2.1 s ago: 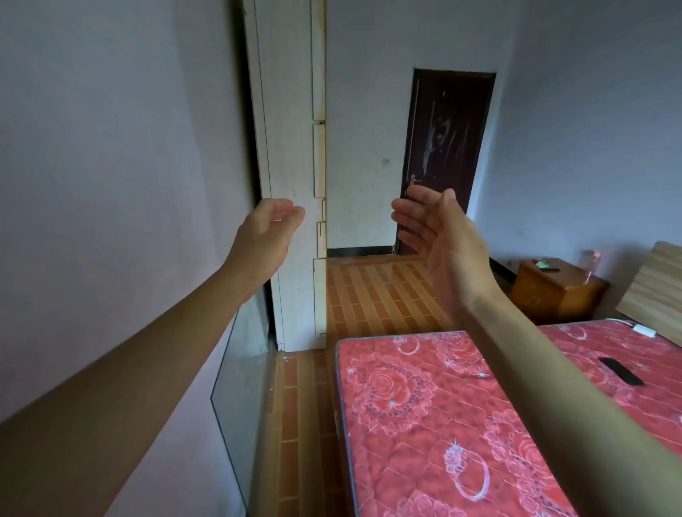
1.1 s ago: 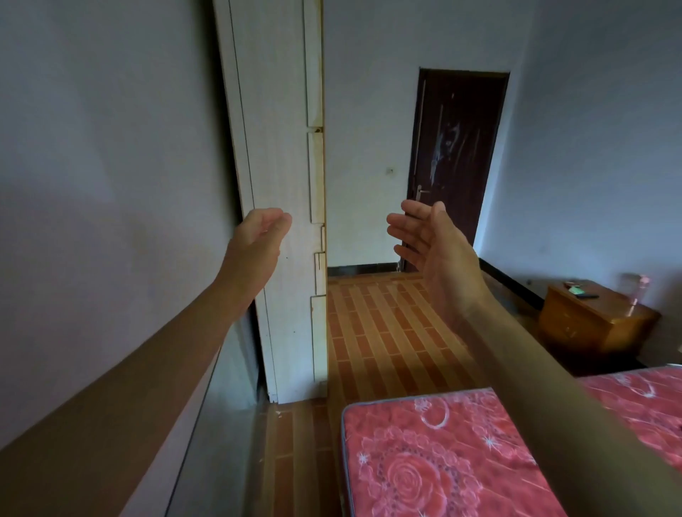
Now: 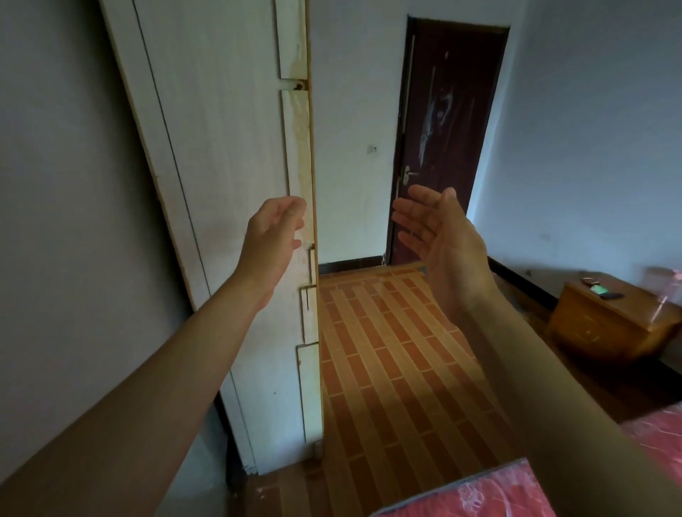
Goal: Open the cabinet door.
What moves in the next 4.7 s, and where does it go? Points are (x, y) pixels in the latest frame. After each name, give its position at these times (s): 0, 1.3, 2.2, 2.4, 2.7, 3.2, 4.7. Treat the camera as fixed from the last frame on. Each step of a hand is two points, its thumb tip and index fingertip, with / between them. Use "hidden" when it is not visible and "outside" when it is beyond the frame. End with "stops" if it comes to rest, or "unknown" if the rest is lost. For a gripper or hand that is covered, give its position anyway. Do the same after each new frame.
left hand: (299, 201)/(302, 199) (387, 145)/(394, 147) (420, 134)/(420, 135) (414, 134)/(413, 135) (397, 134)/(396, 135) (369, 133)/(369, 134) (280, 110)/(278, 110)
right hand: (449, 192)/(410, 189) (437, 147)/(425, 149) (465, 133)/(453, 134) (458, 129)/(447, 129) (435, 127)/(425, 128) (400, 126)/(392, 126) (296, 108)/(289, 108)

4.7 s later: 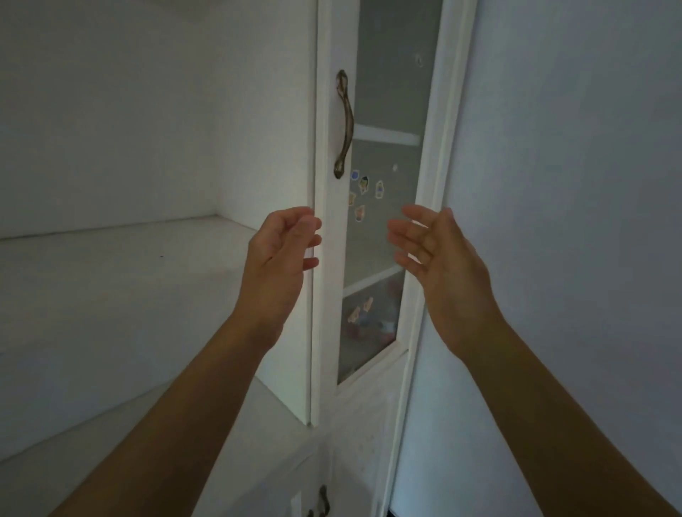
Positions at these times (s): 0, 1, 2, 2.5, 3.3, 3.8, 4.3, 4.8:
white glass-panel cabinet door: (386, 160) (398, 136) (409, 141) (424, 155) (518, 151) (537, 140) (534, 143) (474, 278)
left hand: (302, 216)/(312, 211) (306, 140)/(297, 129) (315, 130)/(304, 121) (407, 126)/(420, 113) (571, 202)/(581, 122) (619, 203)/(628, 139) (604, 213)/(622, 165) (610, 197)/(592, 167)
right hand: (442, 213)/(405, 209) (342, 136)/(343, 126) (385, 127)/(383, 140) (424, 138)/(433, 125) (580, 161)/(618, 115) (639, 178)/(663, 142) (627, 193)/(660, 172) (624, 194)/(625, 181)

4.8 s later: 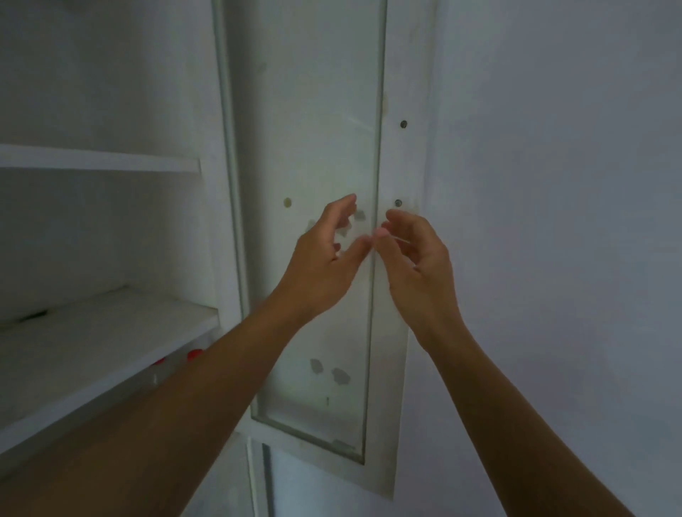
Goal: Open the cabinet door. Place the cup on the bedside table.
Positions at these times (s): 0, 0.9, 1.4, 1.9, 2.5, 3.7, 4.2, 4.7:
small clear cup: (123, 492) (123, 492) (123, 492) (123, 492) (123, 492) (118, 473) (102, 511) outside
left hand: (373, 230)/(356, 193) (136, 370)/(152, 355) (93, 450)/(102, 429) (96, 486)/(81, 474) (116, 512)/(81, 495) (128, 486)/(106, 463) outside/(77, 507) outside
right hand: (382, 227)/(388, 209) (196, 353)/(186, 344) (169, 399)/(151, 400) (168, 419)/(155, 419) (140, 491)/(138, 448) (124, 493)/(126, 454) outside/(103, 481) outside

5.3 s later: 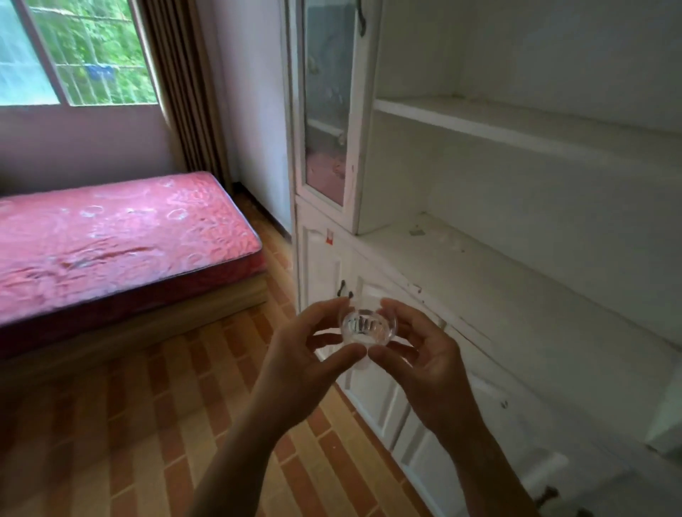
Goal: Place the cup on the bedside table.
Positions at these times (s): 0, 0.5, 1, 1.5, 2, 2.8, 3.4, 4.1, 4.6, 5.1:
small clear cup: (367, 328) (193, 299) (95, 265) outside outside outside outside outside outside outside
left hand: (361, 346)/(353, 301) (193, 317)/(175, 282) (102, 274)/(68, 251) outside outside outside outside outside outside outside
right hand: (369, 349)/(382, 304) (195, 313)/(201, 276) (107, 277)/(102, 244) outside outside outside outside outside outside outside

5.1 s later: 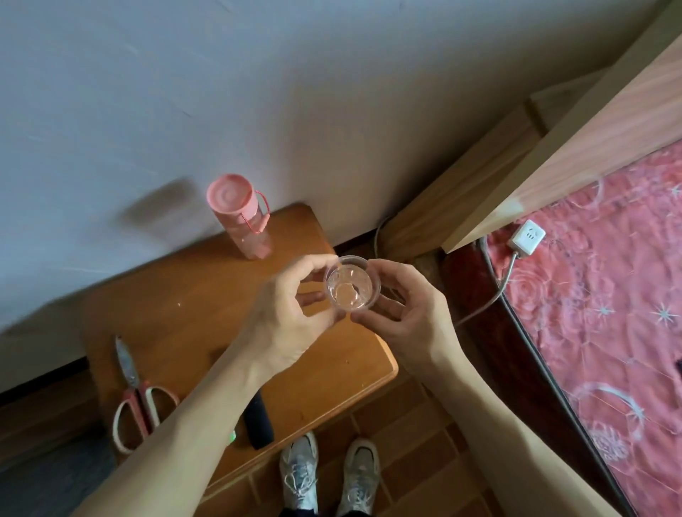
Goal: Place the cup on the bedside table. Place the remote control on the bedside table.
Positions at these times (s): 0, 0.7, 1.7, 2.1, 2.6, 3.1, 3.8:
small clear cup: (351, 286) (339, 278) (336, 284) stops
left hand: (348, 312)/(340, 258) (339, 296)/(329, 259) (326, 275)/(314, 243) (359, 128)/(358, 101) unknown
right hand: (347, 311)/(365, 263) (336, 297)/(349, 261) (367, 256)/(370, 234) (556, 83)/(498, 75) unknown

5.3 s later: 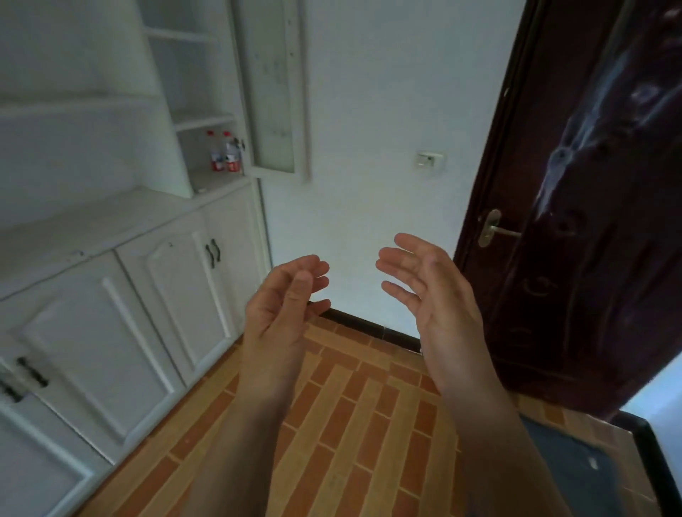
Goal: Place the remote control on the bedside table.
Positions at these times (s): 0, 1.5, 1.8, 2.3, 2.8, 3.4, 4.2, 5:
left hand: (302, 272)/(323, 262) (215, 155)/(223, 153) (226, 140)/(232, 139) (220, 140)/(221, 140) (197, 142)/(198, 140) (192, 160)/(196, 154) (198, 181)/(193, 186) (206, 175)/(199, 170)
right hand: (429, 252)/(393, 240) (263, 146)/(255, 146) (268, 130)/(260, 129) (247, 128)/(241, 130) (220, 134)/(214, 138) (200, 157)/(196, 160) (201, 178)/(195, 180) (209, 175)/(201, 167)

